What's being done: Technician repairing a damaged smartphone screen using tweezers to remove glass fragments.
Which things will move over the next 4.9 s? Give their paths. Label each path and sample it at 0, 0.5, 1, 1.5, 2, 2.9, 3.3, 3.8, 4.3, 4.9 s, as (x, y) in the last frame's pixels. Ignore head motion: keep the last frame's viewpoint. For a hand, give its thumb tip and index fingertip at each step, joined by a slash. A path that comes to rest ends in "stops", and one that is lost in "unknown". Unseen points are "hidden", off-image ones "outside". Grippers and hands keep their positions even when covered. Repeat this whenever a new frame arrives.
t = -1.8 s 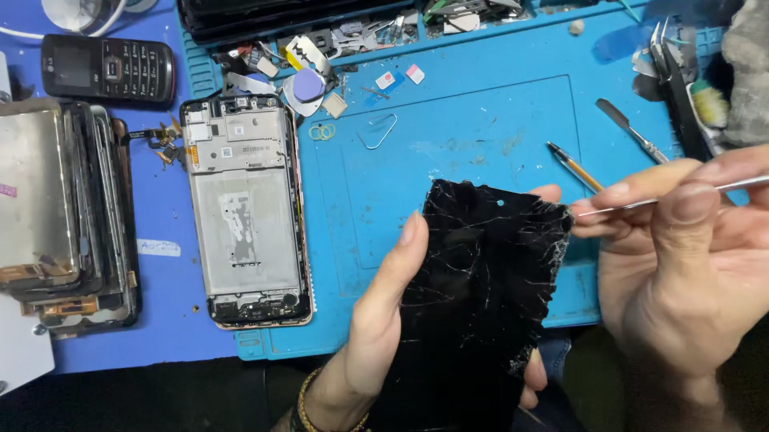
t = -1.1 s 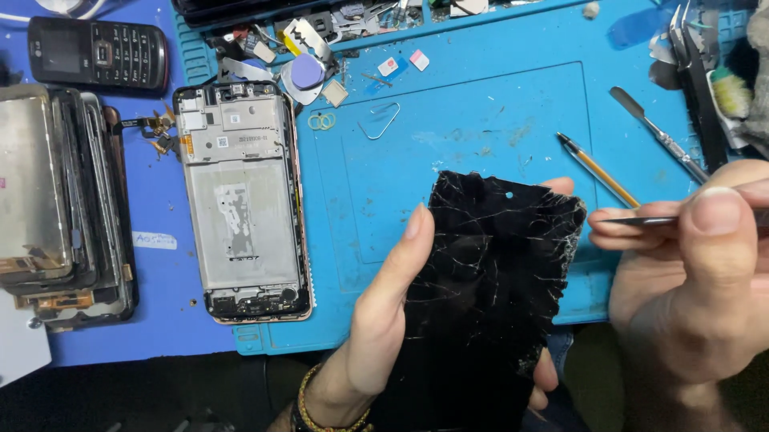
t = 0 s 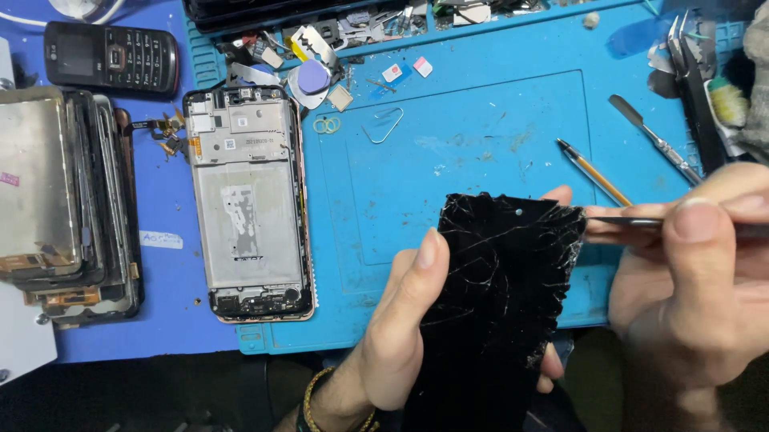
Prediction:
cracked black phone screen: (490, 324) (492, 321) (485, 308) (481, 308) (479, 309) (474, 313) (477, 312) (480, 311) (477, 318) (487, 322)
straight metal tweezers: (709, 226) (702, 218) (684, 249) (684, 261) (687, 303) (747, 296) (716, 223) (712, 202) (733, 178) (706, 168)
left hand: (427, 220)/(545, 212) (425, 211)/(535, 209) (415, 202)/(524, 196) (415, 200)/(524, 196) (403, 198)/(537, 174) (404, 198)/(522, 196) (413, 200)/(528, 199) (413, 198)/(534, 206) (416, 204)/(534, 215) (431, 221)/(535, 235)
right hand: (699, 218)/(701, 214) (667, 205)/(694, 218) (644, 214)/(645, 233) (654, 234)/(670, 234) (563, 227)/(594, 227) (687, 283)/(690, 247) (714, 229)/(706, 224) (677, 211)/(704, 212) (709, 192)/(736, 179) (730, 156)/(730, 138)

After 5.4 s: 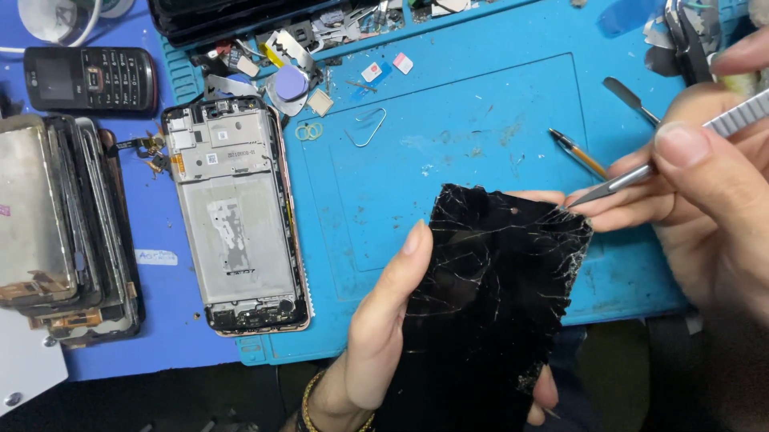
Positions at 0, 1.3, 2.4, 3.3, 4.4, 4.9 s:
cracked black phone screen: (481, 328) (486, 333) (482, 332) (477, 343) (489, 346) (482, 320)
straight metal tweezers: (687, 146) (710, 155) (719, 188) (736, 216) (722, 232) (724, 254)
left hand: (416, 219)/(525, 239) (423, 215)/(542, 241) (402, 222)/(527, 220) (381, 244)/(446, 161) (382, 284)/(490, 184) (391, 238)/(516, 211)
right hand: (690, 126)/(716, 56) (720, 127)/(735, 33) (752, 165)/(686, 199) (732, 218)/(757, 192) (675, 187)/(710, 216) (673, 200)/(697, 223)

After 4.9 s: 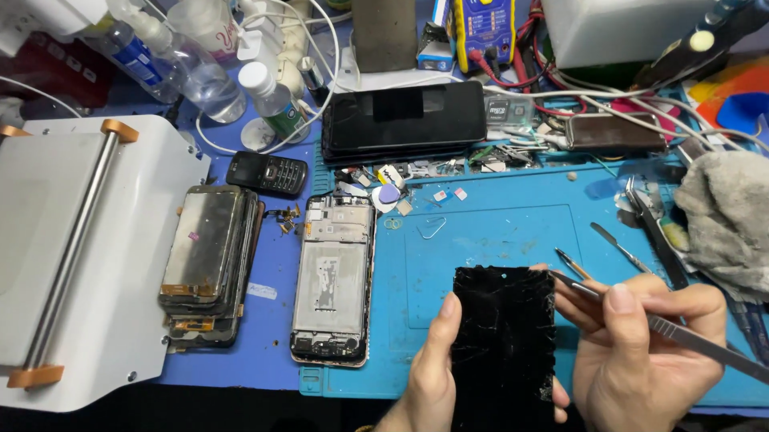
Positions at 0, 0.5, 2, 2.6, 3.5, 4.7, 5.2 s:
cracked black phone screen: (503, 365) (500, 371) (510, 367) (526, 379) (499, 375) (499, 378) (509, 378)
left hand: (445, 293)/(531, 290) (445, 287)/(542, 328) (451, 300)/(544, 334) (479, 305)/(547, 340) (438, 292)/(495, 288) (456, 284)/(550, 301) (455, 284)/(542, 303)
right hand: (623, 287)/(642, 306) (639, 290)/(663, 298) (642, 299)/(668, 301) (636, 292)/(635, 311) (642, 335)/(626, 322) unknown

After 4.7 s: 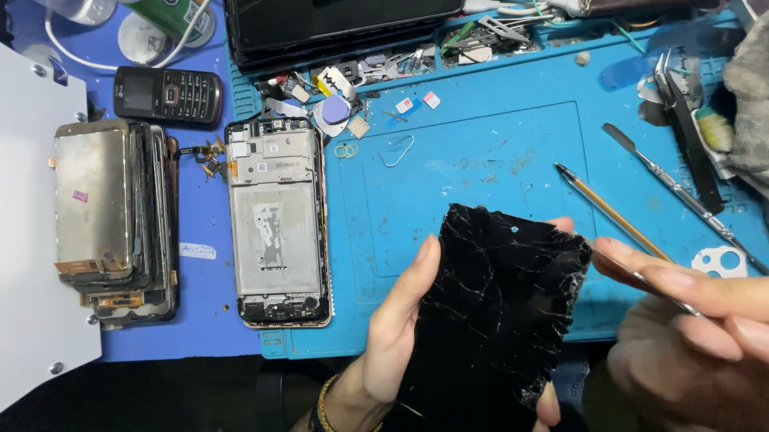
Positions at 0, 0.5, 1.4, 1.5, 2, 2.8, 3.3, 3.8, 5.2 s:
cracked black phone screen: (485, 342) (497, 345) (492, 338) (492, 341) (494, 337) (510, 329) (510, 342) (512, 344) (445, 298)
straight metal tweezers: hidden hidden (683, 287) (687, 296) (684, 282) (666, 225) (701, 191) (661, 221) (601, 274)
left hand: (429, 229)/(550, 242) (426, 234)/(540, 245) (425, 241)/(532, 261) (423, 246)/(533, 273) (429, 237)/(541, 291) (450, 245)/(541, 286) (454, 258)/(548, 299) (460, 258)/(542, 307) (363, 225)/(495, 239)

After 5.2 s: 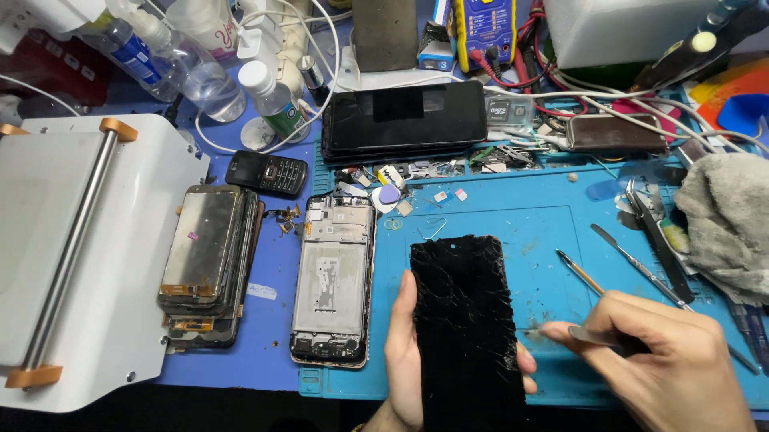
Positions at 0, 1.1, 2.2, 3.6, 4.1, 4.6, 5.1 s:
cracked black phone screen: (466, 340) (502, 361) (512, 365) stops
straight metal tweezers: (595, 337) (658, 276) (652, 278) (650, 275) (651, 268) stops
left hand: (404, 276)/(507, 293) (456, 280)/(555, 336) (469, 288)/(554, 348) (475, 285)/(556, 340) (473, 280)/(556, 335) (477, 280)/(552, 347) (474, 279)/(557, 336)
right hand: (574, 337)/(593, 336) (692, 273)/(668, 265) (651, 266)/(664, 231) (645, 269)/(656, 232) (637, 264)/(653, 226) (639, 264)/(653, 233) (643, 264)/(658, 235)

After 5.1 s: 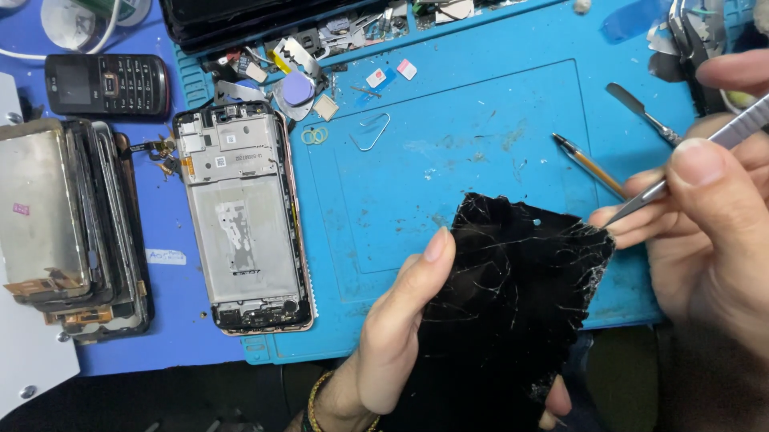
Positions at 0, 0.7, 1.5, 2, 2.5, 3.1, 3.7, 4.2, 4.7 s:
cracked black phone screen: (500, 336) (501, 341) (503, 343) (503, 348) (502, 337) (501, 334) (499, 335) (508, 336) (512, 277)
straight metal tweezers: (706, 154) (704, 150) (698, 146) (696, 138) (703, 148) (711, 153) (701, 156) (717, 157) (734, 126)
left hand: (436, 225)/(561, 278) (437, 228)/(559, 296) (437, 225)/(548, 286) (443, 233)/(554, 305) (442, 228)/(562, 294) (437, 227)/(561, 287) (437, 226)/(560, 287) (446, 249)/(540, 259) (461, 307)/(474, 258)
right hand: (695, 149)/(718, 94) (683, 153)/(701, 93) (682, 160)/(690, 120) (678, 151)/(678, 99) (686, 153)/(702, 113) (710, 154)/(703, 117) (684, 158)/(696, 118) (685, 169)/(715, 113) (683, 144)/(722, 92)

